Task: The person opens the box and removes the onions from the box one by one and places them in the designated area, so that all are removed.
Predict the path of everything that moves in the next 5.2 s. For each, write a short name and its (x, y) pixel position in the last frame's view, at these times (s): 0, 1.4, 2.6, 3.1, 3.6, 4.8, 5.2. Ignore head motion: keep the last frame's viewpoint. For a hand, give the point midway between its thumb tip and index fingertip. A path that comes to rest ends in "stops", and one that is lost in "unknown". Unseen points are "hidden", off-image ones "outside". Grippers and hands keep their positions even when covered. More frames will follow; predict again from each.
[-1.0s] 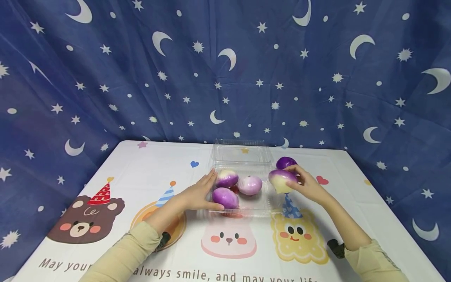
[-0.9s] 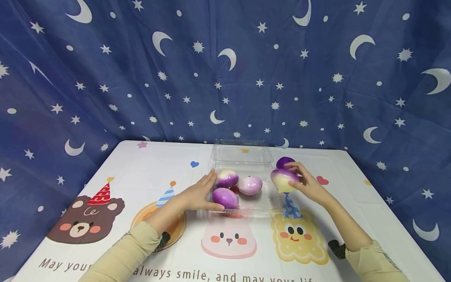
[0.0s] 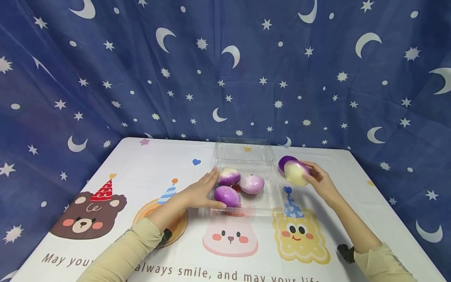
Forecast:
cream and purple onion: (297, 173) (315, 164) (312, 168) stops
right hand: (299, 169) (323, 157) (322, 164) (322, 167) (327, 167) (264, 165) (255, 171)

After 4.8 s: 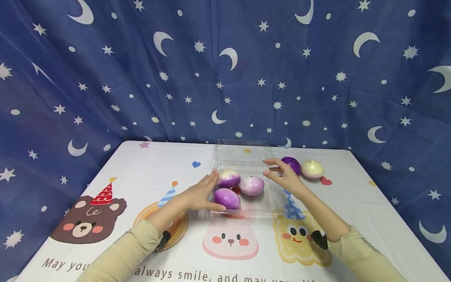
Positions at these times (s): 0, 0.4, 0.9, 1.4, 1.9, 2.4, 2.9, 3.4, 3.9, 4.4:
pale lilac onion: (252, 186) (252, 186) (252, 186) (251, 186) (250, 186) (252, 184) (256, 179) (259, 177) (269, 177) (278, 174)
right hand: (263, 167) (254, 173) (251, 180) (248, 184) (246, 187) (248, 184) (252, 179) (255, 177) (268, 177) (277, 170)

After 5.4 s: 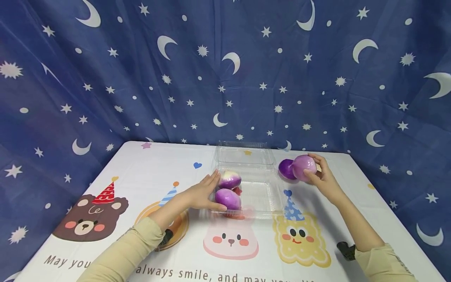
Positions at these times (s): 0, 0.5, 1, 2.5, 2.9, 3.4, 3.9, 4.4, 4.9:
pale lilac onion: (304, 168) (323, 160) (328, 159) (335, 168) (335, 171) stops
right hand: (306, 162) (324, 157) (328, 155) (339, 166) (340, 170) (339, 172) (340, 172) (341, 171) (342, 167)

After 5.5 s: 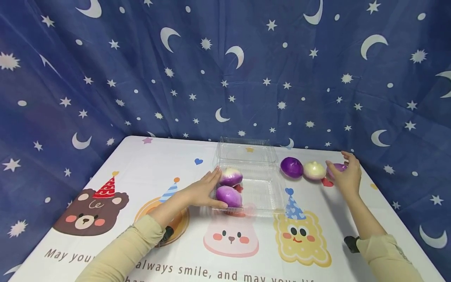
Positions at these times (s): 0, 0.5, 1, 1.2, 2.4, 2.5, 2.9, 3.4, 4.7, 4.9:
right hand: (334, 158) (320, 156) (297, 162) (284, 168) (244, 188) (240, 189) (232, 191) (227, 195) (229, 194) (231, 193)

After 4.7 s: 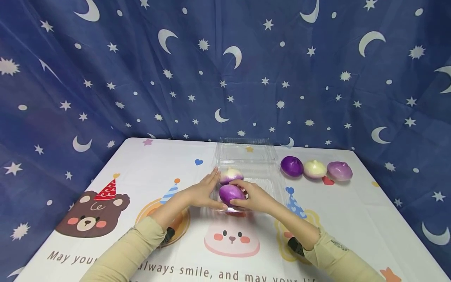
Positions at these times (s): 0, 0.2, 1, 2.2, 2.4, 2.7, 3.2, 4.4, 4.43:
bright purple onion: (232, 196) (234, 195) (241, 192) (260, 180) (262, 179) (267, 177) (279, 175) (304, 183) (304, 183)
right hand: (229, 194) (231, 192) (240, 188) (260, 175) (263, 173) (267, 171) (281, 170) (305, 179) (305, 180)

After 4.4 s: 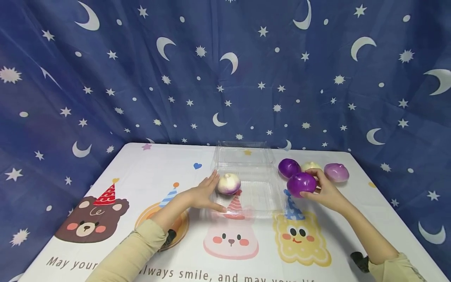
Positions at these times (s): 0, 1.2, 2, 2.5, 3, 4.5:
bright purple onion: (302, 185) (299, 194) stops
right hand: (302, 182) (301, 192) (298, 192) (297, 189) (294, 180) (250, 176)

